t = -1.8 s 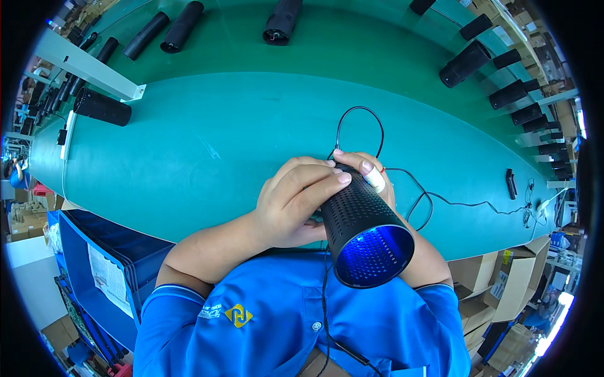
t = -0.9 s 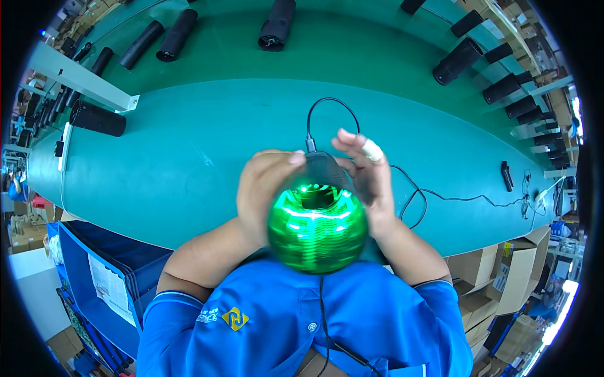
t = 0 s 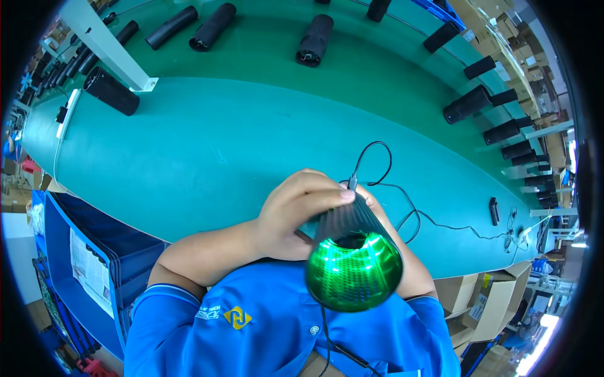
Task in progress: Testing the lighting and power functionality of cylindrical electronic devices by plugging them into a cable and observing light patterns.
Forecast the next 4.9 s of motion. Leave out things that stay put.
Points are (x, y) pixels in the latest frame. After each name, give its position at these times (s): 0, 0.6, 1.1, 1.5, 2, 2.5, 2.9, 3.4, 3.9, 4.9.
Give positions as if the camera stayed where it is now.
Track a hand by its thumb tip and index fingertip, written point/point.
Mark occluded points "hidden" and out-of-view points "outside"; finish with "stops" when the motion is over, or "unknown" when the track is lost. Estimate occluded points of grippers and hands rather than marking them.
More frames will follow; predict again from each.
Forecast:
black perforated cylindrical device: (351, 247) (357, 253) (347, 224) (272, 131) (274, 120) (310, 33) (356, 51) (410, 52) (420, 59) (420, 59)
black perforated cylindrical device: (315, 41) (315, 41) (315, 41) (315, 41) (315, 41) (315, 41) (315, 41) (315, 41) (331, 40) (326, 67)
black USB power cable: (388, 151) (381, 147) (380, 150) (361, 177) (327, 183) (389, 177) (394, 165) (415, 184) (419, 157) (363, 170)
thin black audio cable with jack plug: (324, 319) (324, 319) (324, 319) (324, 319) (324, 319) (324, 319) (333, 202) (394, 214) (393, 211) (357, 209)
left hand: (341, 231)/(350, 194) (344, 238)/(350, 202) (331, 229)/(336, 179) (295, 166)/(276, 117) (281, 161)/(277, 108) (252, 117)/(279, 46) (301, 56)/(318, 44) (405, 64)/(389, 44) (333, 50)/(318, 22) (258, 56)/(346, 52)
right hand: (343, 211)/(336, 195) (341, 206)/(334, 175) (334, 199)/(323, 173) (341, 226)/(330, 215) (324, 185)/(319, 174) (378, 176)/(382, 165) (384, 163)/(388, 169) (401, 171)/(388, 161) (395, 160)/(383, 158) (368, 172)/(361, 196)

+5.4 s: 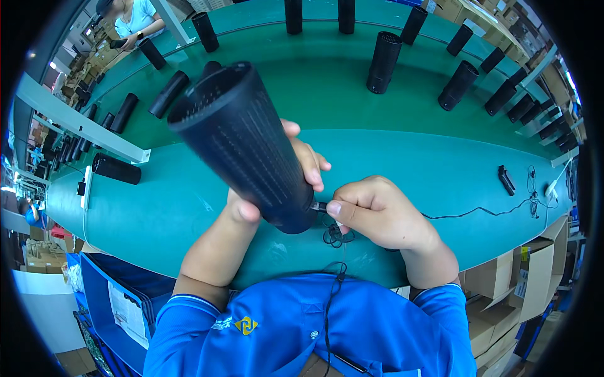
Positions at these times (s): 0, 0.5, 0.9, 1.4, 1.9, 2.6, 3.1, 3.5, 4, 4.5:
black perforated cylindrical device: (250, 151) (245, 135) (243, 137) (233, 143) (219, 159) (242, 138) (323, 159) (339, 242) (328, 238) (334, 238)
black USB power cable: (325, 207) (326, 170) (329, 172) (327, 187) (314, 204) (324, 160) (369, 210) (321, 153) (315, 151) (323, 149)
thin black audio cable with jack plug: (337, 236) (323, 235) (315, 237) (310, 236) (298, 240) (283, 263) stops
left hand: (235, 217)/(296, 118) (211, 142)/(268, 101) (212, 144)/(265, 101) (210, 169)/(264, 105) (200, 190)/(253, 119) (233, 142)/(268, 118) (317, 205)/(298, 151) (321, 232)/(313, 194) (320, 222)/(326, 187) (320, 220)/(327, 184)
right hand: (331, 209)/(344, 230) (321, 195)/(311, 195) (326, 180)/(314, 139) (310, 201)/(311, 193) (295, 217)/(309, 221) (320, 171)/(321, 156) (312, 216)/(327, 173) (315, 219)/(330, 184) (312, 210)/(328, 185) (316, 216)/(328, 180)

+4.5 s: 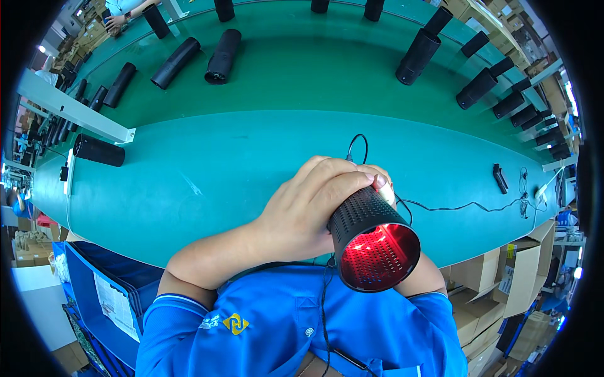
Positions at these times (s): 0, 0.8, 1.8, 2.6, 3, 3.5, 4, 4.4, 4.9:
black perforated cylindrical device: (371, 236) (365, 235) (307, 229) (355, 264) (347, 264) (345, 241) (226, 132) (287, 157) (244, 164)
black USB power cable: (361, 136) (352, 130) (332, 113) (351, 152) (342, 146) (334, 139) (304, 164) (346, 239) (308, 181)
left hand: (355, 215)/(375, 178) (348, 213)/(365, 181) (328, 203)/(334, 165) (339, 230)/(350, 200) (333, 228)/(344, 202) (321, 232)/(338, 190) (283, 179)/(269, 112) (289, 200)/(282, 130) (277, 171)/(276, 133)
right hand: (335, 208)/(358, 170) (333, 199)/(358, 165) (356, 178)/(355, 155) (333, 207)/(322, 195) (327, 203)/(324, 186) (322, 198)/(314, 190) (316, 206)/(304, 205) (321, 170)/(313, 162) (302, 201)/(300, 193)

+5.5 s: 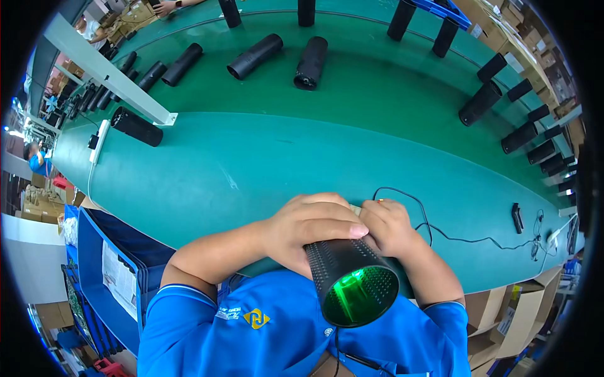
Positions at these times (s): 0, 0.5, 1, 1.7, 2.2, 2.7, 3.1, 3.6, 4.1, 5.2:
black perforated cylindrical device: (347, 275) (346, 272) (319, 163) (411, 52) (417, 71) stops
black perforated cylindrical device: (311, 63) (311, 63) (311, 63) (311, 63) (322, 59) (306, 114) (302, 129) (292, 190) (292, 128) (292, 134)
black USB power cable: (394, 189) (392, 183) (385, 185) (412, 145) (406, 144) (360, 181) (360, 190) (349, 192) (358, 174) (340, 190)
thin black audio cable with jack plug: (337, 344) (337, 344) (332, 239) (375, 200) (372, 204) (364, 229) (367, 237) (352, 238) (354, 222) (329, 222)
left hand: (339, 267)/(361, 226) (332, 273)/(358, 229) (326, 201)/(332, 149) (413, 73)/(401, 51) (329, 75)/(309, 49) (278, 126)/(315, 126) (322, 170)/(315, 122) (331, 209)/(310, 137) (301, 148)/(306, 126) (300, 157)/(305, 136)
right hand: (359, 222)/(351, 208) (357, 221)/(354, 213) (345, 204)/(338, 204) (402, 144)/(392, 143) (392, 143)/(384, 142) (358, 174)/(351, 184) (360, 187)/(359, 197) (352, 194)/(360, 204) (359, 188)/(352, 166) (324, 200)/(336, 194)

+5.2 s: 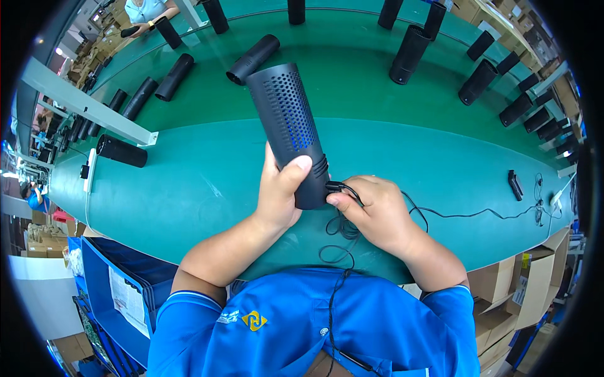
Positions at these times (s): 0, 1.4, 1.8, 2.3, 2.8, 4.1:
black perforated cylindrical device: (291, 137) (272, 160) (279, 174) (265, 175) (318, 185) (316, 252)
black USB power cable: (351, 190) (320, 188) (342, 188) (363, 193) (363, 193) (339, 169)
thin black audio cable with jack plug: (344, 226) (314, 236) stops
left hand: (301, 160)/(302, 137) (278, 163)/(288, 147) (299, 202)/(290, 161) (288, 201)/(278, 159) (314, 232)/(297, 176) (315, 241)/(311, 208)
right hand: (333, 203)/(344, 194) (336, 222)/(333, 214) (345, 214)/(343, 193) (320, 240)/(327, 185) (316, 246)/(320, 195) (313, 232)/(311, 196)

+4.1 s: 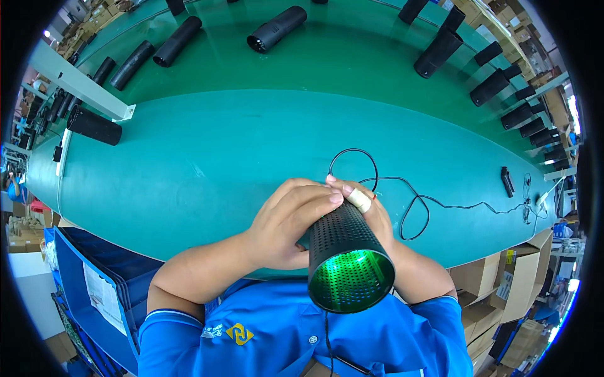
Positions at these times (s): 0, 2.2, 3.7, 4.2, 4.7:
black USB power cable: (368, 155) (354, 150) hidden (345, 150) hidden

